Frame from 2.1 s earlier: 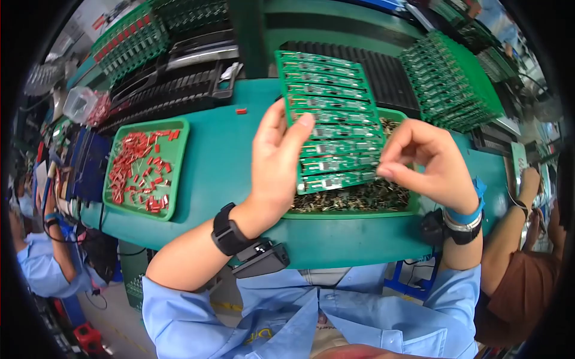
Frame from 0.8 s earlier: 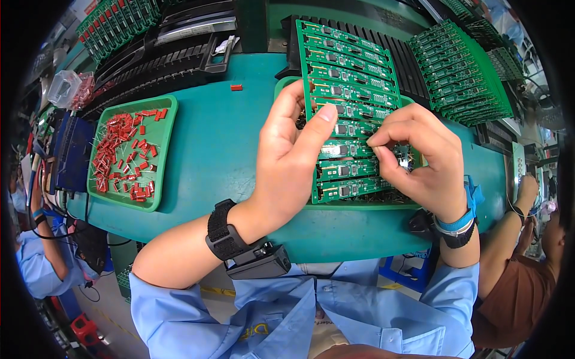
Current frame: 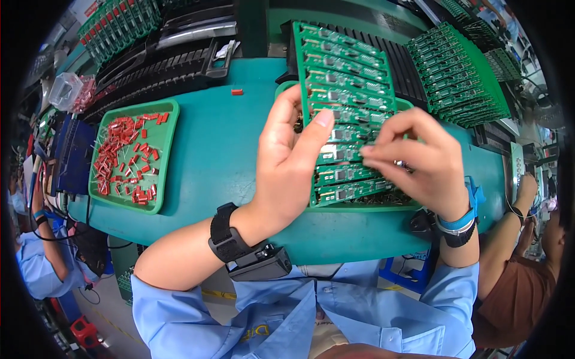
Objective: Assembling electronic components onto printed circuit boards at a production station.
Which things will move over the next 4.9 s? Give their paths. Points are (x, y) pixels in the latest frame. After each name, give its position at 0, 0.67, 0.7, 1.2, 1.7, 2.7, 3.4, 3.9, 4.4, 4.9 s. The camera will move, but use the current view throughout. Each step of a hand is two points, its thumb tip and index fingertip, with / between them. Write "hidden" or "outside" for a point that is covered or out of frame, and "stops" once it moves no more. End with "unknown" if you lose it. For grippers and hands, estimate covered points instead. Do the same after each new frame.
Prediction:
green circuit board panel: (347, 112) (332, 106) (332, 107) (329, 109) (339, 114) (337, 112) (330, 107) (316, 100) (307, 104) (336, 113)
left hand: (328, 114)/(328, 90) (279, 96)/(289, 74) (279, 97)/(289, 74) (287, 96)/(289, 76) (313, 108)/(313, 88) (306, 107)/(310, 87) (293, 108)/(295, 85) (278, 106)/(275, 86) (262, 109)/(253, 90) (301, 107)/(308, 87)
right hand: (372, 164)/(374, 152) (374, 180)/(370, 159) (373, 179)/(370, 159) (399, 145)/(395, 135) (366, 165)/(365, 156) (368, 166)/(367, 159) (365, 167)/(363, 156) (358, 168)/(363, 162) (359, 168)/(363, 162) (365, 170)/(368, 156)

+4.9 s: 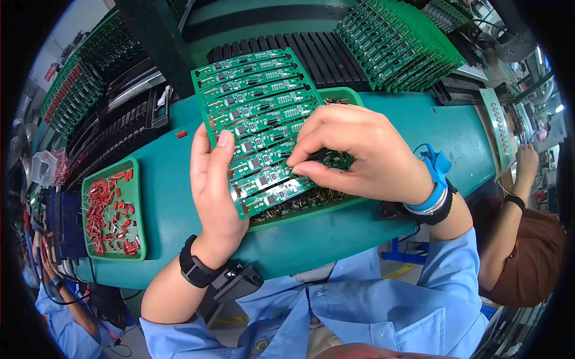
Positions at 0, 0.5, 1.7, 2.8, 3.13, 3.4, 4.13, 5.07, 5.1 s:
green circuit board panel: (261, 128) (260, 123) (239, 120) (254, 123) (258, 123) (258, 121) (256, 123) hidden hidden
left hand: (223, 135)/(229, 112) (220, 137)/(226, 116) (185, 132)/(203, 115) (216, 130)/(226, 105) (217, 128)/(226, 106) (219, 130)/(225, 108) (213, 132)/(223, 105) unknown
right hand: (306, 174)/(301, 160) (303, 178)/(298, 164) (331, 153)/(323, 145) (314, 171)/(305, 164) (312, 176)/(304, 171) (310, 179)/(308, 173) (310, 177)/(304, 169) (302, 184)/(299, 173) (302, 184)/(300, 173)

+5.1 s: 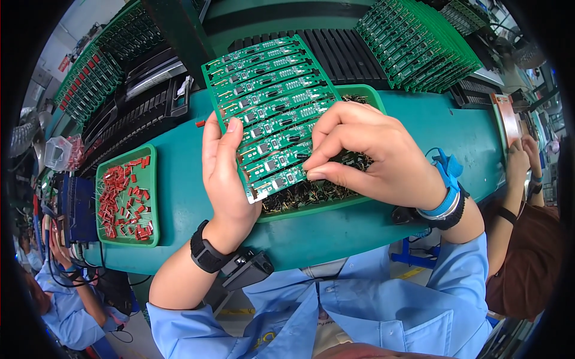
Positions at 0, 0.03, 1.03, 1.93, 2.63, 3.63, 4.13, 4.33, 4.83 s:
green circuit board panel: hidden hidden (276, 122) (344, 61) (390, 40) (377, 36) stops
green circuit board panel: (92, 90) (92, 90) (92, 90) hidden (101, 84) (76, 86) (103, 179) (148, 201) (270, 116)
right hand: (319, 177)/(317, 166) (319, 177)/(318, 166) (336, 159)/(331, 140) (460, 65)/(456, 92) (420, 35)/(421, 54) (409, 37)/(414, 58) (414, 44)/(431, 69) (425, 44)/(435, 69) (362, 83)/(313, 68)

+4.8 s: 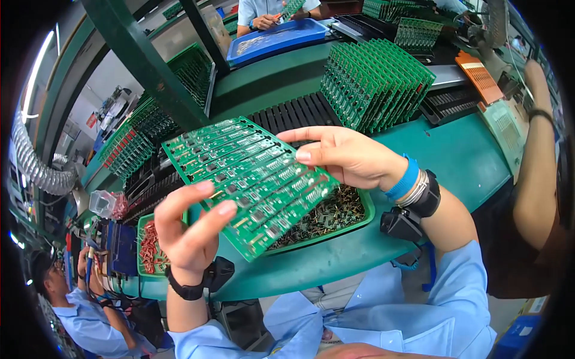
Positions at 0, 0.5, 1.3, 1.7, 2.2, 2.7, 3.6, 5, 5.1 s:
green circuit board panel: (250, 182) (239, 179) (263, 198) (270, 203) (286, 220) (287, 223) (288, 224) stops
left hand: (222, 211)/(214, 199) (183, 179)/(217, 160) (212, 186)/(248, 176) (222, 189)/(251, 180) (246, 207)/(263, 194) (246, 219)/(276, 199) (247, 219)/(279, 196) (246, 220)/(280, 191) (247, 220)/(281, 189)
right hand: (296, 150)/(276, 143) (283, 167)/(278, 155) (325, 186)/(321, 181) (318, 180)/(317, 176) (309, 150)/(297, 137) (302, 166)/(294, 160) (299, 175)/(295, 169) (293, 174)/(294, 166) (293, 175)/(294, 166)

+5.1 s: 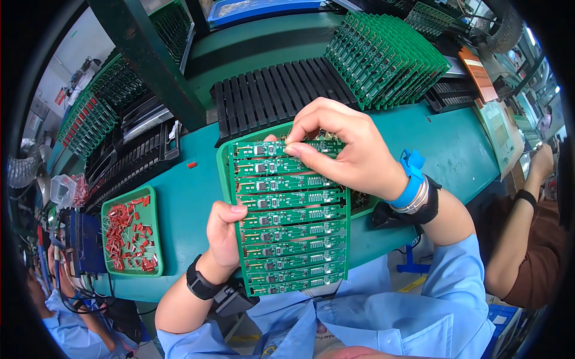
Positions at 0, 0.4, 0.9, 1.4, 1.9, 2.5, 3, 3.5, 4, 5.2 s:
green circuit board panel: (292, 216) (291, 221) (283, 217) (259, 189) (279, 194) (293, 203) (300, 213) (299, 212) (299, 211) (287, 216)
small black leaded component: hidden hidden hidden hidden (333, 154) (309, 147) (291, 156) (296, 159) (296, 160) hidden
left hand: (234, 208)/(275, 169) (247, 219)/(266, 171) (224, 203)/(260, 167) (197, 176)/(228, 156) (221, 183)/(249, 167) (243, 190)/(279, 172) (259, 188)/(293, 171) unknown
right hand: (297, 153)/(299, 142) (300, 156)/(305, 147) (295, 162)/(297, 151) (325, 187)/(322, 172) (341, 159)/(341, 151) (320, 148)/(317, 141) (308, 154)/(301, 149) (312, 158)/(304, 152) (311, 158)/(304, 154) (300, 175)/(295, 162)

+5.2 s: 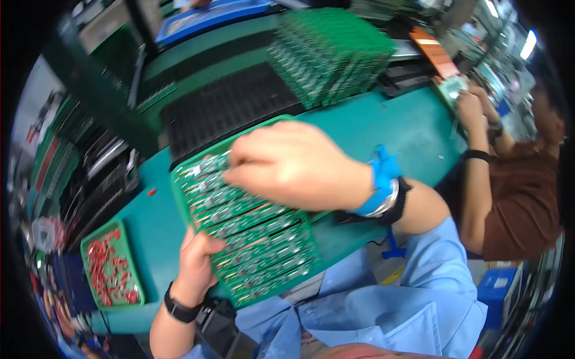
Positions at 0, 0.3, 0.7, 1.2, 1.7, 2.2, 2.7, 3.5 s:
green circuit board panel: (247, 229) (237, 220) (217, 201) (222, 199) (221, 188) (187, 182) (200, 189) (235, 196)
left hand: (216, 244)/(220, 197) (190, 228)/(207, 185) (168, 218)/(183, 183) (170, 218)/(189, 180) (164, 209)/(193, 179) (137, 203)/(167, 175) (150, 199)/(179, 178) (182, 215)/(188, 195)
right hand: (248, 188)/(239, 176) (241, 166)/(237, 148) (418, 27)/(401, 32) (413, 35)/(405, 43) (407, 30)/(395, 39) (301, 186)/(293, 166) (276, 175)/(272, 168) (271, 139)/(269, 131)

